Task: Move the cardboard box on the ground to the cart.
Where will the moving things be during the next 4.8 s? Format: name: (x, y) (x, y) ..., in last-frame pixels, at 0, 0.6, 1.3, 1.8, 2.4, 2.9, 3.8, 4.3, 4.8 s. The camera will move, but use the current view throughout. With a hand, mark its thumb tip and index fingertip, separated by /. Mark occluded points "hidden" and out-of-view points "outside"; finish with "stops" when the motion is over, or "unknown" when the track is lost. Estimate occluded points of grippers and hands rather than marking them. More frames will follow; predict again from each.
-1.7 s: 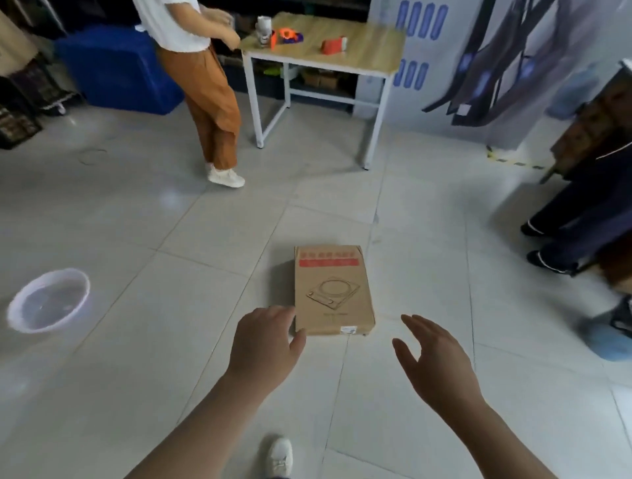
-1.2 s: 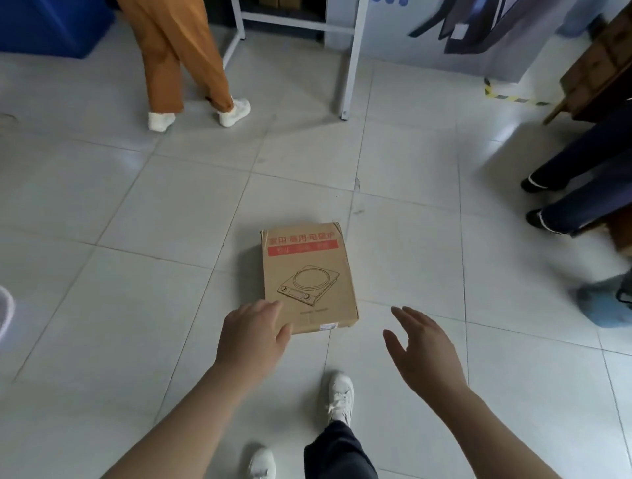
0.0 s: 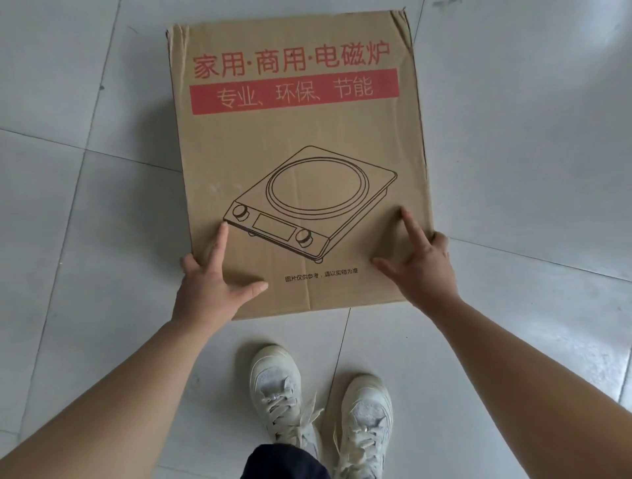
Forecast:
brown induction cooker cardboard box: (301, 168) outside hidden hidden hidden hidden hidden hidden hidden
left hand: (269, 286)/(224, 222) (415, 223)/outside unknown
right hand: (372, 258)/(406, 204) outside unknown

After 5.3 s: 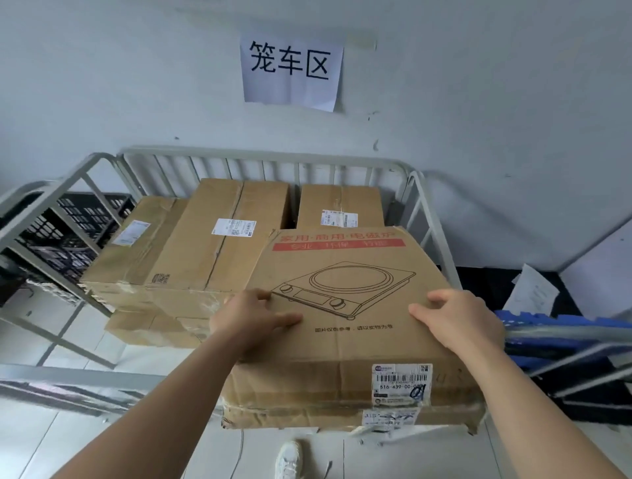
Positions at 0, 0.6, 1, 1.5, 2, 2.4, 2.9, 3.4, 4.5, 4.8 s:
brown induction cooker cardboard box: (344, 311) (205, 263) (61, 256) (43, 240) (65, 218) (88, 210) (101, 222) (118, 229) (130, 238) (130, 238)
left hand: (306, 313)/(270, 295) (145, 284)/(115, 267) outside outside (3, 203)/outside (34, 203)/(23, 195) (52, 222)/(47, 216) (78, 247)/(68, 230) (77, 241)/(76, 235) (15, 220)/(19, 222)
right hand: (410, 299)/(428, 289) (266, 256)/(286, 241) (120, 250)/(150, 242) (89, 245)/(120, 240) (112, 228)/(139, 227) (131, 218)/(155, 216) (129, 220)/(157, 215) (143, 247)/(164, 239) (138, 235)/(150, 229) (91, 205)/(101, 191)

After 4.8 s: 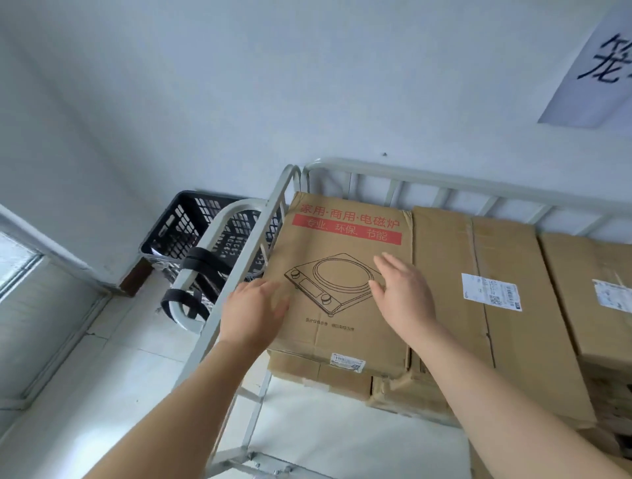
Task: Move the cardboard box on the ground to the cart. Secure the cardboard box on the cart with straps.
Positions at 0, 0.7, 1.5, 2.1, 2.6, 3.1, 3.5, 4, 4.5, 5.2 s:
black strap with metal hooks: (183, 301) (180, 298) (179, 284) (134, 243) (193, 233) (215, 276) (225, 239) (200, 183) (335, 185) (627, 390)
left hand: (283, 292)/(279, 290) (157, 291)/(158, 285) (149, 299)/(142, 303) (37, 248)/(31, 274) (55, 334)/(15, 353) (60, 333)/(44, 346) (114, 241)/(103, 251) (60, 191)/(43, 207) (113, 189)/(90, 191) (407, 243)/(436, 240)
right hand: (373, 279)/(378, 255) (207, 271)/(208, 261) (190, 290)/(192, 283) (178, 222)/(164, 220) (258, 147)/(232, 136) (269, 212)/(248, 212) (259, 187)/(242, 183) (220, 72)/(198, 53) outside outside

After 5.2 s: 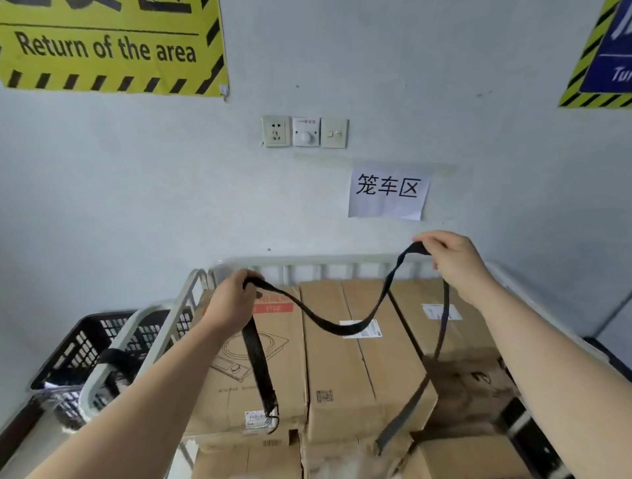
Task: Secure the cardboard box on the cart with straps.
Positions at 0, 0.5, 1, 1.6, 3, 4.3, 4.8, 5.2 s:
black strap with metal hooks: (360, 327) (310, 351) (282, 345) (287, 292) (337, 307) (281, 301) (334, 325) (411, 325)
left hand: (247, 282)/(263, 278) (272, 305)/(269, 295) (270, 303)/(270, 292) (205, 320)/(207, 328) (280, 312)/(285, 311) (214, 301)/(218, 298) (272, 292)/(279, 293) (357, 306)/(367, 308)
right hand: (427, 239)/(412, 237) (324, 301)/(323, 299) (277, 304)/(276, 290) (290, 298)/(289, 293) (349, 297)/(354, 309) (292, 295)/(294, 300) (364, 305)/(366, 305) (479, 327)/(503, 346)

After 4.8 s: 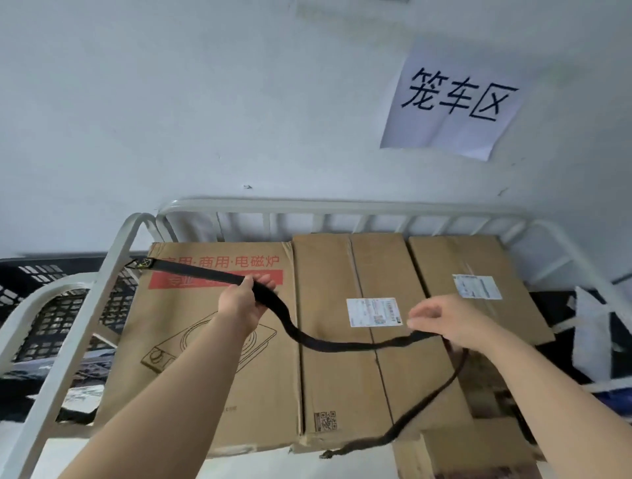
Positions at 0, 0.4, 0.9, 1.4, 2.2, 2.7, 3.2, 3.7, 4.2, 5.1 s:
black strap with metal hooks: (351, 347) (486, 375) (550, 384) (570, 389) outside (621, 418) (604, 426) (611, 428) (607, 418) outside
left hand: (251, 276)/(263, 278) (393, 324)/(410, 331) (583, 389)/(576, 388) outside/(631, 408) outside outside outside outside outside outside
right hand: (405, 323)/(405, 319) (619, 407)/outside outside outside outside outside outside outside outside outside

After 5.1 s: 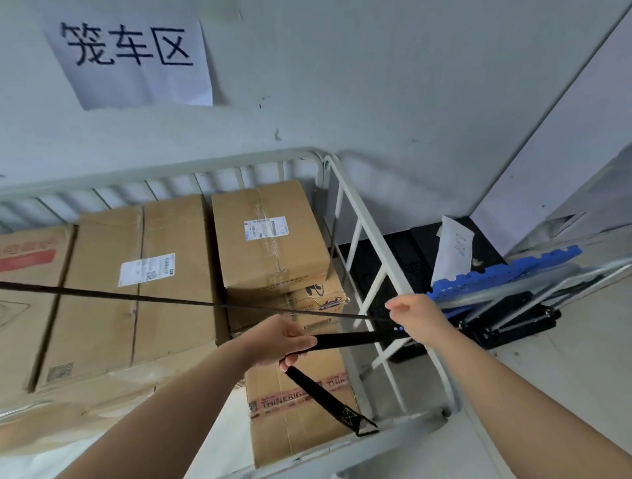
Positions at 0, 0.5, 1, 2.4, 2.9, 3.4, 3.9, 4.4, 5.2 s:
black strap with metal hooks: (331, 340) (319, 344) (336, 334) (129, 272) (124, 227) (141, 211) (144, 206) (116, 206) (58, 280)
left hand: (315, 338)/(304, 357) (293, 350)/(290, 367) (306, 334)/(303, 349) (85, 267)/(79, 275) (95, 222)/(90, 229) (108, 195)/(111, 201) (73, 195)/(74, 175) (58, 199)/(61, 175) (33, 202)/(37, 194)
right hand: (394, 310)/(384, 306) (367, 346)/(355, 336) (348, 415)/(346, 405) (164, 271)/(174, 288) (116, 225)/(122, 229) (132, 205)/(132, 209) (138, 203)/(135, 204) (113, 204)/(112, 207) (86, 184)/(95, 185)

